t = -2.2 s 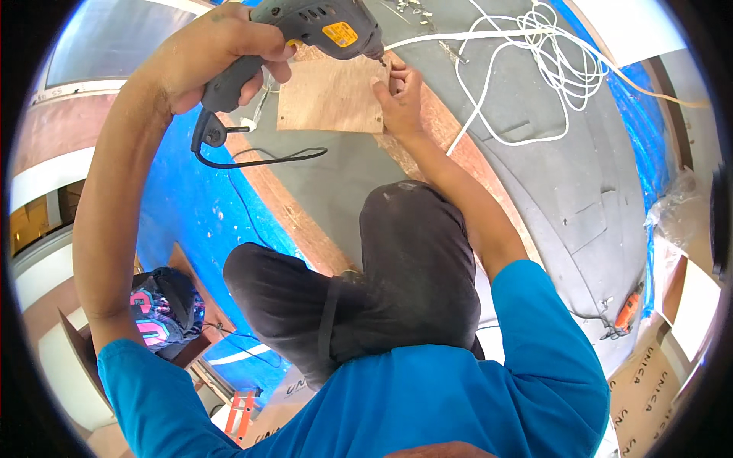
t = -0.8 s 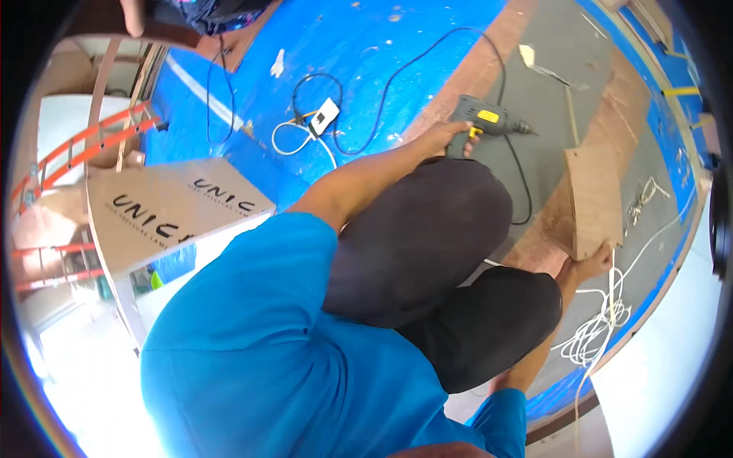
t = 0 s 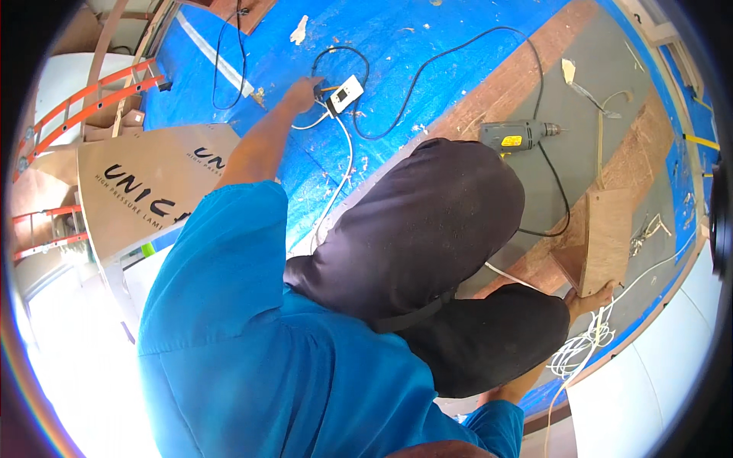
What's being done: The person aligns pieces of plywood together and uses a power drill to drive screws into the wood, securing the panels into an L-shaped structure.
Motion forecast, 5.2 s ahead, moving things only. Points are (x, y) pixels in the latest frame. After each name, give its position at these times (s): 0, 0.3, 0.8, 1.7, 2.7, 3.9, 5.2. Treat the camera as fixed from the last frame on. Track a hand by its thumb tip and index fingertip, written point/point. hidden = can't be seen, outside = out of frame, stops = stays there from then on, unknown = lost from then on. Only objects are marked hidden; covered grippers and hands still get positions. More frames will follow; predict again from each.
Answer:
gray corded power drill: (511, 136) (511, 136) (511, 136) (511, 136) (511, 136) (511, 136) (649, 106)
L-shaped plywood assembly: (602, 243) (602, 246) (595, 241) (603, 247) (603, 246) (591, 237) (601, 228)
black power plug: (317, 90) (319, 69) (324, 77) (333, 94) (347, 98) hidden hidden
left hand: (313, 91)/(318, 79) (318, 73)/(318, 68) outside (321, 97)/(319, 94) (328, 99)/(328, 100) (323, 100)/(320, 96) (598, 67)/(600, 47)
right hand: (613, 285)/(610, 282) (600, 290)/(611, 292) (607, 288)/(605, 286) (611, 288)/(608, 285) (611, 288)/(607, 279) (597, 279)/(600, 279) (603, 259)/(611, 260)

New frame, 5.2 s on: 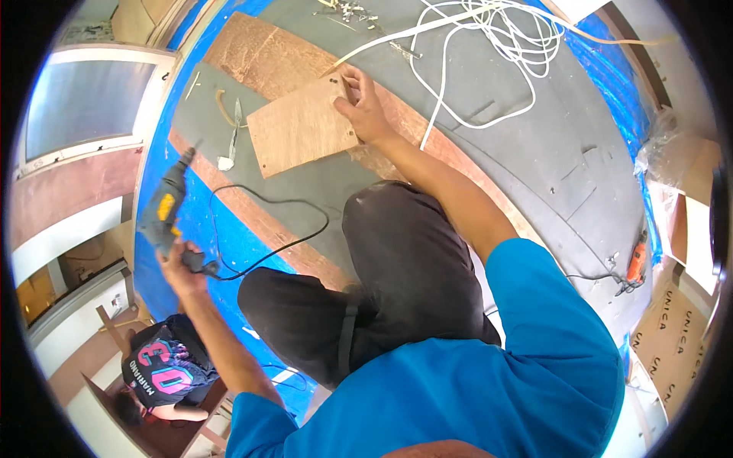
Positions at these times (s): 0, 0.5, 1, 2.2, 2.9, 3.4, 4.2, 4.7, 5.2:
gray corded power drill: (166, 208) (174, 129) (232, 85) (260, 71) (277, 61) (276, 58) (270, 60) (276, 56) (274, 67)
left hand: (179, 240)/(171, 234) (154, 195)/(145, 172) (181, 146)/(171, 125) (224, 129)/(211, 110) (240, 110)/(247, 43) (245, 113)/(253, 36) (248, 114)/(254, 57) (245, 113)/(257, 55) (229, 105)/(252, 61)

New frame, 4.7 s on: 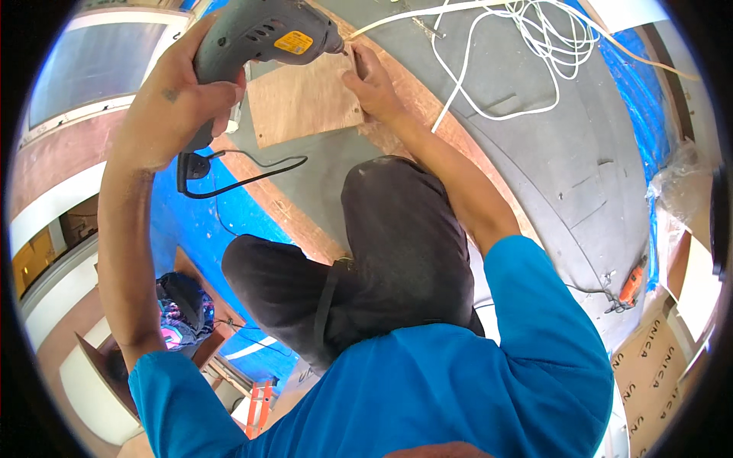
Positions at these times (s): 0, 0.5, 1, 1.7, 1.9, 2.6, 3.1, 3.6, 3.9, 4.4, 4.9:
gray corded power drill: (266, 37) (266, 42) (217, 44) (222, 39) (228, 39) (242, 33) (243, 33) (249, 36) (251, 38) (251, 45) (141, 125)
left hand: (235, 96)/(255, 30) (221, 85)/(251, 35) (192, 76)/(189, 67) (210, 74)/(205, 59) (211, 75)/(207, 62) (229, 73)/(223, 58) (229, 70)/(224, 58) (220, 76)/(230, 37) (223, 79)/(238, 53) (223, 82)/(223, 71) (134, 165)/(144, 146)
right hand: (344, 78)/(351, 48) (336, 81)/(343, 50) (345, 77)/(350, 49) (337, 83)/(351, 61) (339, 82)/(348, 65) (342, 80)/(351, 64) stops

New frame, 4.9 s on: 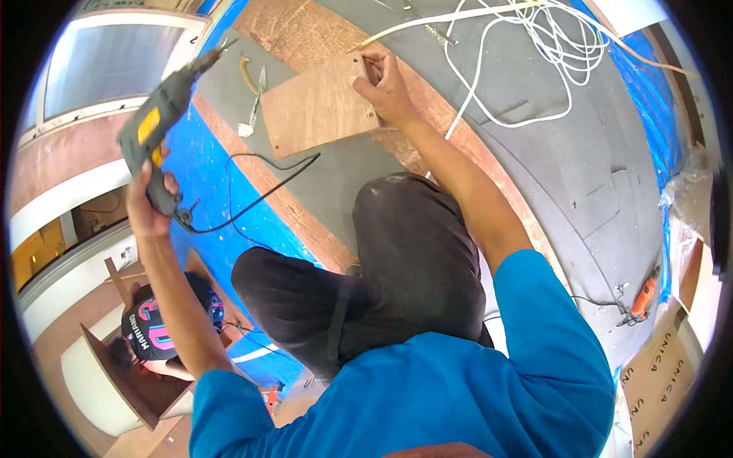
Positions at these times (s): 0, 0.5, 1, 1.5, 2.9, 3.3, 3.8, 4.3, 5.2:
gray corded power drill: (153, 124) (267, 185) (285, 184) (290, 180) stops
L-shaped plywood assembly: (320, 106) (329, 103) (327, 97) (332, 73) (272, 107) (273, 101) (281, 105) (283, 103) (281, 112)
left hand: (146, 162)/(156, 143) (261, 208)/(272, 197) (279, 200)/(290, 196) (286, 194)/(285, 189) (203, 100)/(200, 88) (208, 100)/(197, 83) (200, 105)/(205, 73) (209, 103)/(206, 70) (203, 90)/(223, 85)
right hand: (354, 82)/(362, 64) (365, 75)/(365, 51) (362, 67)/(366, 48) (368, 47)/(370, 51) (289, 14)/(285, 28) (302, 5)/(293, 19) (312, 19)/(291, 35) (321, 13)/(303, 33) (279, 18)/(281, 33)

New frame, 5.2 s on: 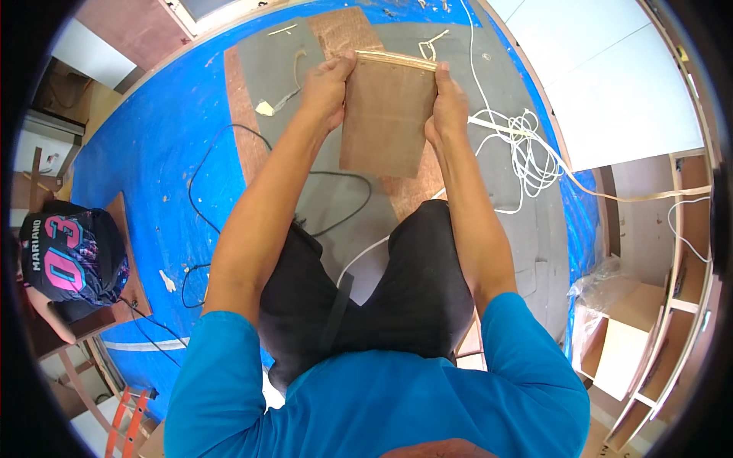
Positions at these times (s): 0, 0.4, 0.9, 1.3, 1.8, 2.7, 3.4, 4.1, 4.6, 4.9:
L-shaped plywood assembly: (387, 112) (389, 110) (393, 106) (407, 87) (412, 90) (417, 84) (413, 83) (416, 78) (407, 95) (401, 131)
left hand: (352, 51)/(362, 62) (354, 49)/(363, 59) (371, 58)/(375, 56) (416, 85)/(412, 75) (416, 90)/(414, 80) (424, 98)/(415, 57) (415, 96)/(408, 61) (405, 95)/(398, 65) (394, 97)/(376, 79) (370, 138)/(352, 118)
right hand: (443, 63)/(424, 68) (447, 63)/(427, 65) (456, 64)/(434, 65) (467, 69)/(432, 66) (468, 75)/(442, 72) (475, 76)/(456, 73) (474, 80)/(455, 77) (473, 80)/(460, 81) (454, 92)/(450, 87) (448, 130)/(449, 129)

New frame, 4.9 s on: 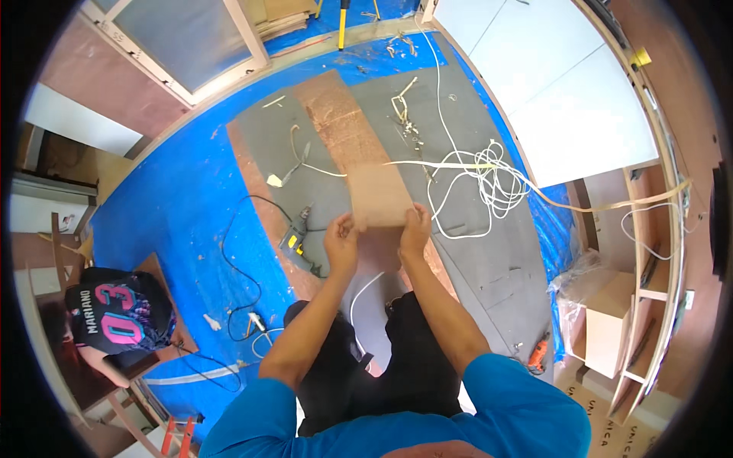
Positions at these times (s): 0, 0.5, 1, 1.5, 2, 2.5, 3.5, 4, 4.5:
L-shaped plywood assembly: (379, 212) (397, 285) (589, 142) (468, 59) (373, 77) (363, 109) (326, 111) (327, 112) (295, 122)
left hand: (359, 227)/(346, 213) (365, 318)/(345, 291) (634, 283)/(613, 141) (404, 7)/outside (340, 77)/(319, 75) (327, 113)/(321, 117) (318, 122)/(311, 127) (323, 110)/(299, 117) (287, 131)/(281, 143)
right hand: (409, 210)/(412, 204) (450, 301)/(443, 276) (630, 222)/(606, 84) (493, 23)/(447, 19) (348, 63)/(350, 63) (336, 98)/(339, 102) (376, 46)/(377, 46) (349, 52)/(348, 51) (272, 111)/(271, 113)

